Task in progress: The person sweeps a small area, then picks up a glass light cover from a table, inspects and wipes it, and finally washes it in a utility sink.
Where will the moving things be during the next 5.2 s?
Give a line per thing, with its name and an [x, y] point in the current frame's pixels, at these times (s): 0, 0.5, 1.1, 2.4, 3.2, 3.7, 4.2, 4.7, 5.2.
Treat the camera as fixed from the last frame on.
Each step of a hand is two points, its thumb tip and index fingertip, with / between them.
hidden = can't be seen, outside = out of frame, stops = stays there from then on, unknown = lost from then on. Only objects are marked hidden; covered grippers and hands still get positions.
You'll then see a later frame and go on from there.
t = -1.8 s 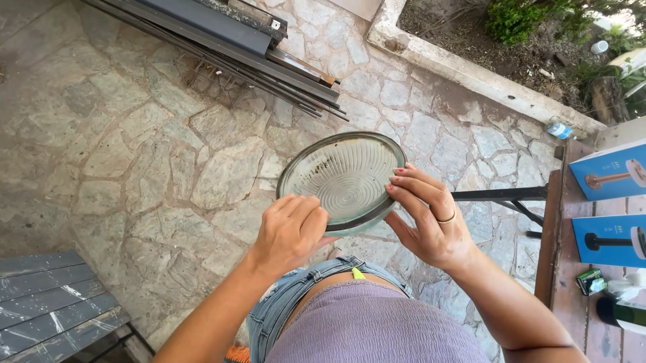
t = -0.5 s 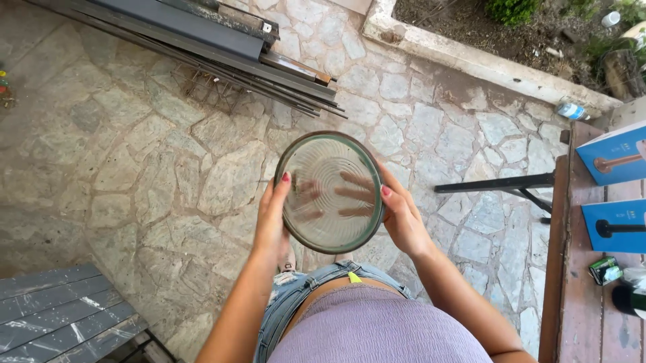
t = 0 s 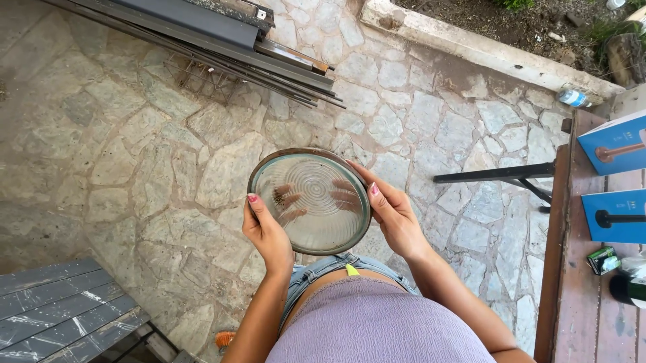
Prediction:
round ribbed glass light cover: [310, 202] [316, 200] [306, 206] [311, 226] [337, 231] [362, 232] [385, 235] [393, 247] [401, 251]
dark rubber gasket ring: [310, 202] [315, 201] [305, 210] [311, 234] [337, 236] [361, 237] [385, 240] [394, 250] [401, 254]
left hand: [253, 193]/[271, 188] [259, 213]/[264, 202] [252, 208]/[265, 196] [245, 230]/[259, 235] [280, 223]/[285, 203] [313, 227]/[312, 205] [341, 220]/[348, 204] [356, 229]/[362, 214] [368, 235]/[371, 220]
right hand: [371, 187]/[349, 164] [376, 165]/[350, 170] [370, 182]/[346, 181] [395, 207]/[350, 200] [397, 215]/[369, 197] [410, 208]/[388, 201] [433, 213]/[405, 201] [430, 215]/[409, 212] [431, 215]/[417, 217]

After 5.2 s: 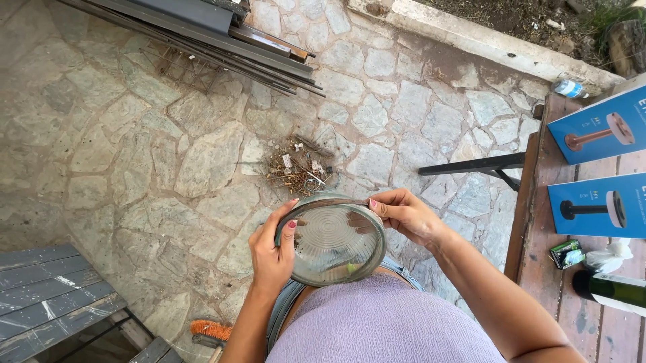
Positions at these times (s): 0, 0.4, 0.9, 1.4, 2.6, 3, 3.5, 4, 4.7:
round ribbed glass light cover: [330, 238] [325, 241] [329, 243] [341, 245] [308, 192] [293, 172] [286, 154] [333, 133] [401, 154]
dark rubber gasket ring: [330, 241] [325, 242] [329, 244] [341, 246] [306, 192] [292, 173] [277, 157] [275, 132] [267, 132]
left hand: [290, 220]/[296, 204] [285, 215]/[296, 201] [290, 216]/[300, 203] [308, 221]/[313, 203] [270, 176]/[274, 172] [270, 139]/[268, 140] [250, 114]/[253, 125] [240, 102]/[245, 114] [232, 113]/[236, 122]
right hand: [368, 202]/[356, 204] [361, 200]/[342, 204] [362, 204]/[343, 199] [364, 199]/[354, 209] [336, 163]/[351, 166] [324, 152]/[337, 155] [317, 139]/[329, 152] [364, 133]/[366, 153] [414, 179]/[403, 189]

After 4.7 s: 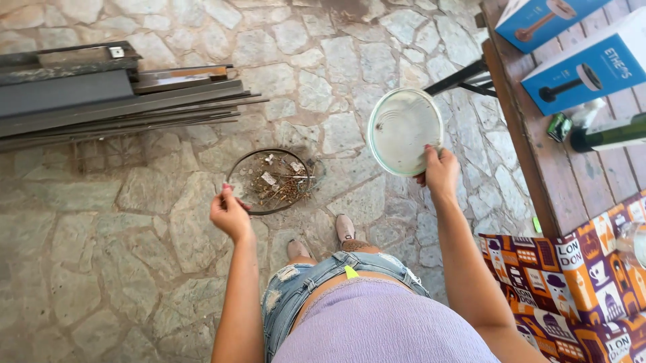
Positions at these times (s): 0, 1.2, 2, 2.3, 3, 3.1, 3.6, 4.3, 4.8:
round ribbed glass light cover: [405, 132] [333, 156] [368, 148] [367, 145] [300, 137] [299, 139] [311, 153] [25, 319] outside
left hand: [225, 186]/[233, 191] [290, 155]/[318, 163] [331, 161]/[352, 187] [412, 167]/[401, 182] [203, 164]/[206, 170] [172, 170]/[185, 207] [233, 178]/[214, 156] outside outside
right hand: [430, 148]/[425, 162] [342, 189]/[338, 200] [415, 77]/[372, 98] [407, 108]/[334, 129] [345, 99]/[271, 101] [342, 105]/[275, 103] [345, 114]/[282, 120] outside outside

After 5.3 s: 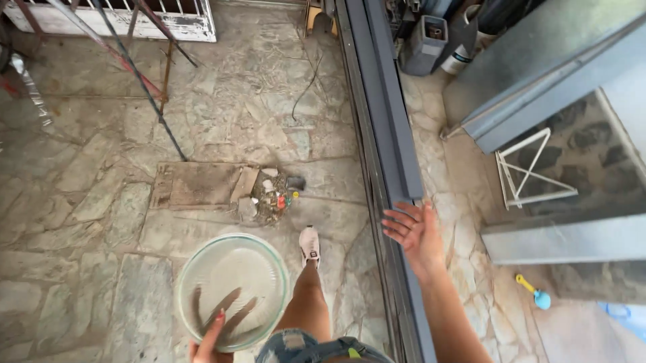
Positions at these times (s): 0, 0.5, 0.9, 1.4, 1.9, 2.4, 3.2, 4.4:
round ribbed glass light cover: [232, 291] [279, 39] outside outside outside outside outside outside
left hand: [227, 316]/[207, 289] [275, 44]/[256, 41] outside outside outside outside outside outside
right hand: [430, 204]/[397, 204] [433, 59]/[411, 70] outside outside outside outside outside outside

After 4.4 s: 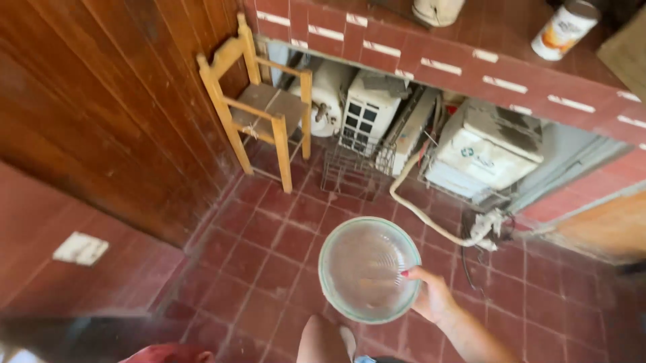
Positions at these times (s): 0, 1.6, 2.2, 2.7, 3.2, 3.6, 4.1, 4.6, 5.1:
round ribbed glass light cover: [369, 269] hidden [330, 19] [333, 20] [331, 12] [332, 21] [330, 20] stops
red cloth rag: [167, 355] hidden [324, 95] [340, 83] [341, 72] [340, 81] [336, 82] stops
yellow-handled screwdriver: hidden [305, 2] [406, 19] [399, 7] outside stops
right hand: [405, 274]/[385, 263] [314, 14]/[316, 11] [411, 24]/[421, 21] outside outside outside outside outside outside

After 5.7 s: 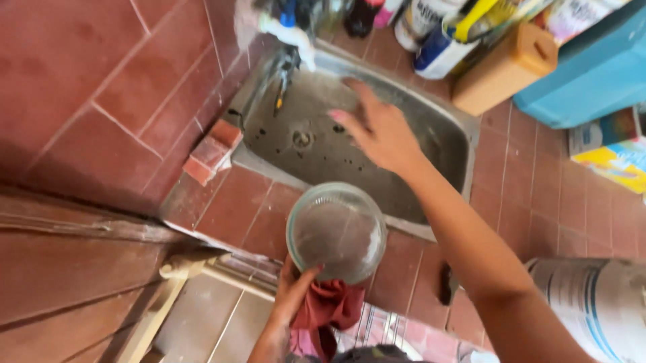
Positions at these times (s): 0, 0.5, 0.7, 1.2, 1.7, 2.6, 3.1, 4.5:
round ribbed glass light cover: [336, 234] [354, 244] [386, 251] [426, 292] outside outside outside hidden
red cloth rag: [327, 311] [332, 321] [354, 321] [364, 328] [317, 209] hidden hidden hidden
left hand: [320, 267]/[311, 246] [333, 276]/[329, 255] [363, 276]/[360, 252] [364, 300]/[369, 248] [326, 217]/[310, 186] outside outside unknown
right hand: [333, 118]/[340, 86] [399, 261]/[392, 238] [416, 275]/[414, 247] [450, 330]/[447, 301] outside outside outside unknown

